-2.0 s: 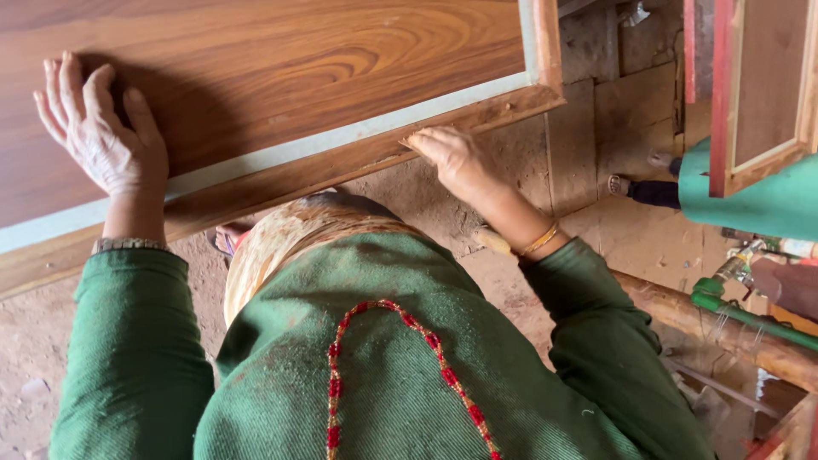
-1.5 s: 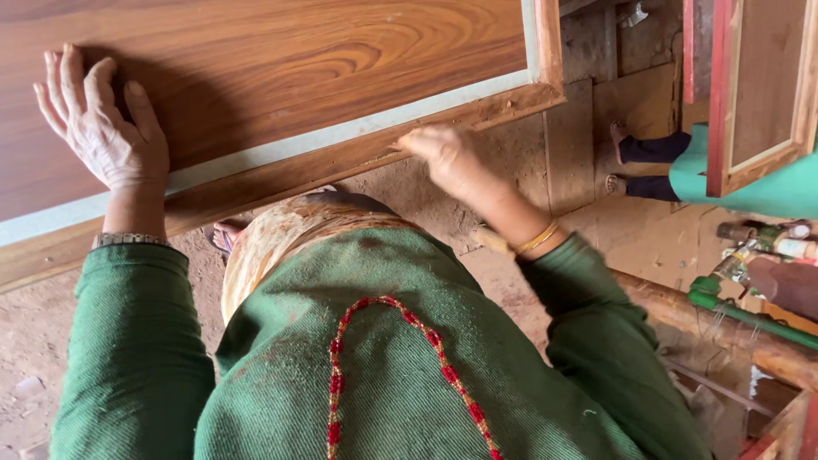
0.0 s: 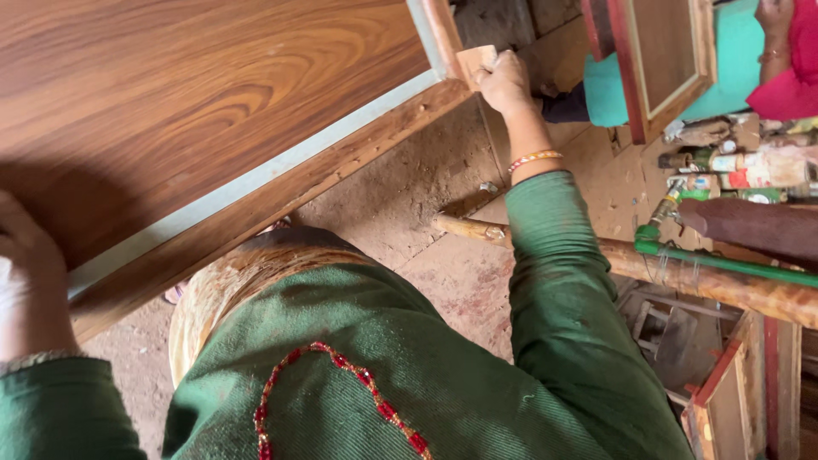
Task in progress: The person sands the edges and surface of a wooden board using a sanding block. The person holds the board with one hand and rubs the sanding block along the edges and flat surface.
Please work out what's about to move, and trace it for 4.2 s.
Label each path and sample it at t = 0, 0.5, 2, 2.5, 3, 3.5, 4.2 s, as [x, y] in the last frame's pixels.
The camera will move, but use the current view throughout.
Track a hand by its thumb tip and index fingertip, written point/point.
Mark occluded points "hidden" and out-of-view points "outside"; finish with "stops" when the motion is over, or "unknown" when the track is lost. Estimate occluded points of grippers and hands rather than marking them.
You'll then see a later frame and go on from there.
flat tan sanding block (scraper): [477, 65] [499, 59] [412, 117] [363, 133] [368, 146] [363, 180] [541, 68]
left hand: [16, 193]/[16, 180] [79, 201]/[52, 178] [235, 154]/[212, 119] [188, 152]/[182, 127] [27, 289]/[9, 263] [60, 273]/[27, 251] [46, 289]/[36, 287]
right hand: [478, 70]/[495, 65] [496, 65]/[514, 61] [412, 125]/[412, 124] [365, 146]/[357, 135] [391, 160]/[378, 144] [383, 190]/[366, 175] [548, 78]/[546, 62]

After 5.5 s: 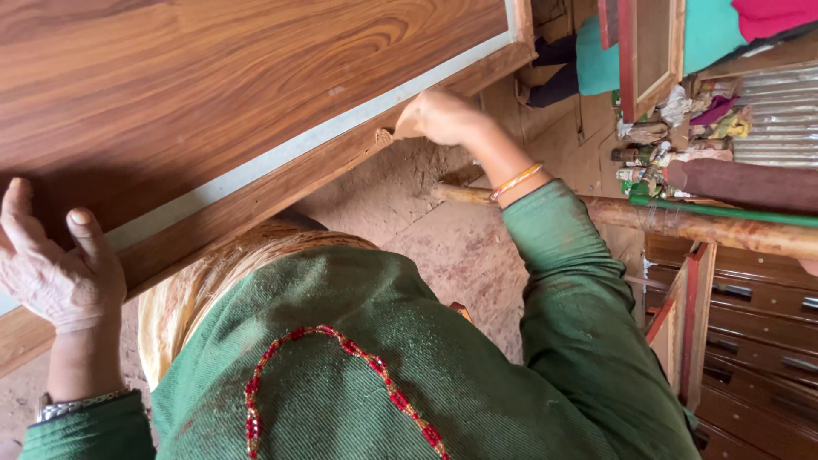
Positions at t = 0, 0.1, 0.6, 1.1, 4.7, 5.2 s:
flat tan sanding block (scraper): [408, 124] [432, 90] [390, 122] [377, 136] [487, 101] [547, 60]
left hand: [82, 221]/[30, 196] [81, 225]/[28, 199] [61, 204]/[6, 180] [54, 200]/[1, 178] unknown
right hand: [416, 125]/[407, 125] [424, 104]/[418, 97] [400, 124]/[385, 119] [386, 133]/[369, 136] [484, 111]/[473, 99] [542, 63]/[550, 53]

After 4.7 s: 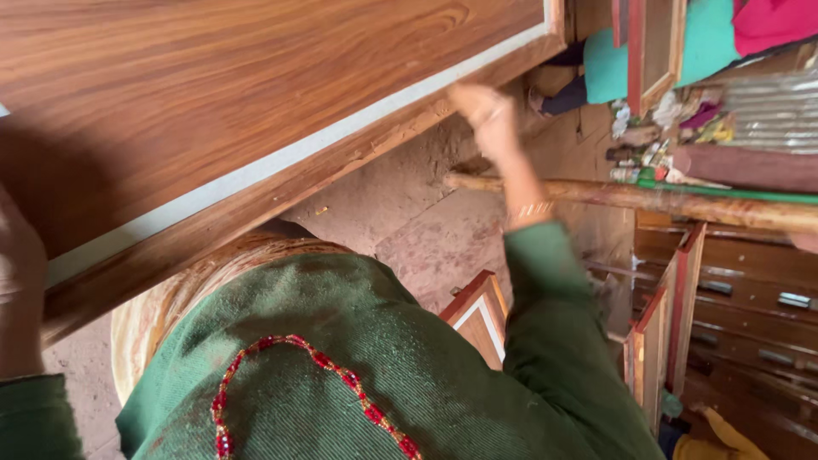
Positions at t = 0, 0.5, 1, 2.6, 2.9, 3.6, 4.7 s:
flat tan sanding block (scraper): [469, 100] [529, 62] [505, 75] [412, 101] [375, 130] [381, 134] [356, 150]
right hand: [466, 109]/[455, 98] [524, 65]/[531, 55] [499, 79]/[514, 74] [403, 115]/[396, 92] [388, 140]/[379, 122] [400, 134]/[382, 126] [370, 143]/[350, 152]

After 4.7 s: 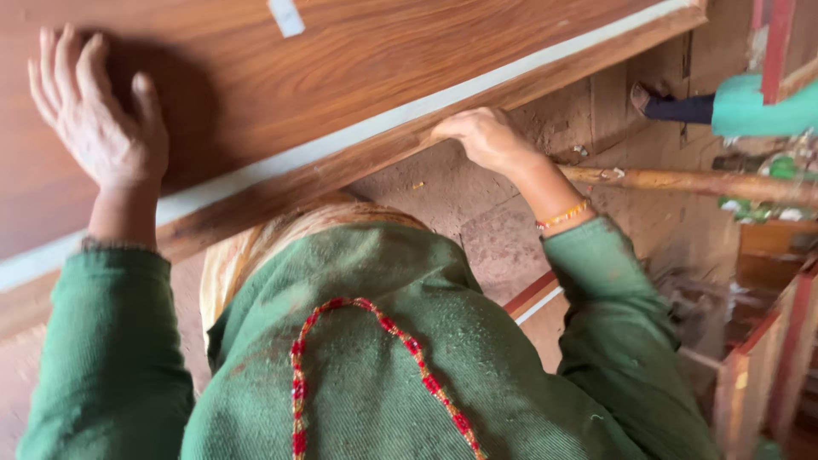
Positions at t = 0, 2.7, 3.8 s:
flat tan sanding block (scraper): [441, 133] [526, 95] [471, 109]
left hand: [138, 85]/[102, 41] [135, 83]/[96, 54] [157, 88]/[132, 47]
right hand: [456, 127]/[435, 134] [533, 90]/[536, 88] [483, 111]/[471, 107]

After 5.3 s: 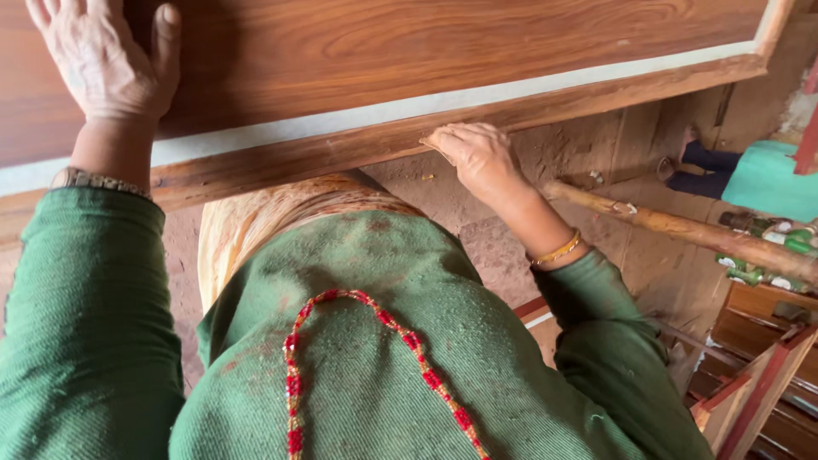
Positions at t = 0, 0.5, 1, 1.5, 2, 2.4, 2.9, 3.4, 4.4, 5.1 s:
flat tan sanding block (scraper): [433, 143] [408, 149] [402, 152] [371, 182] [438, 155] [424, 169] [399, 165] [403, 136] outside outside
right hand: [440, 142]/[435, 142] [418, 148]/[410, 147] [407, 154]/[401, 153] [375, 191]/[373, 187] [439, 160]/[433, 146] [425, 173]/[423, 154] [401, 170]/[393, 155] [408, 135]/[399, 120] outside outside

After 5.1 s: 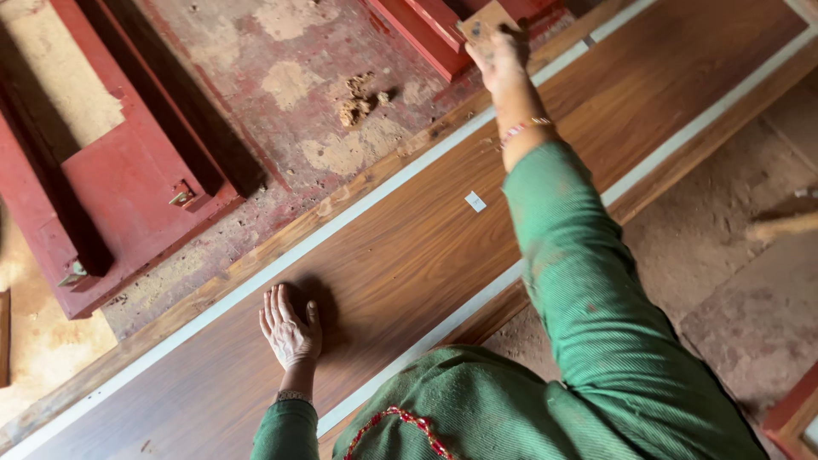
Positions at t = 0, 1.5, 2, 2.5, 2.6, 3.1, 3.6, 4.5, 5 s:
flat tan sanding block (scraper): [487, 29] [289, 67] [370, 147] [614, 130] [617, 131] [621, 127] [597, 149] [506, 228] [536, 206]
left hand: [311, 300]/[280, 284] [341, 294]/[320, 276] [303, 275]/[279, 258] [318, 272]/[299, 260] [313, 274]/[295, 261] [311, 283]/[290, 271] [331, 264]/[313, 251] [335, 265]/[320, 247] [322, 272]/[308, 256]
right hand: [487, 27]/[493, 18] [290, 60]/[285, 13] [436, 131]/[434, 119] [609, 134]/[611, 130] [613, 128]/[609, 122] [614, 129]/[634, 116] [592, 150]/[611, 136] [504, 234]/[500, 232] [538, 211]/[535, 202]

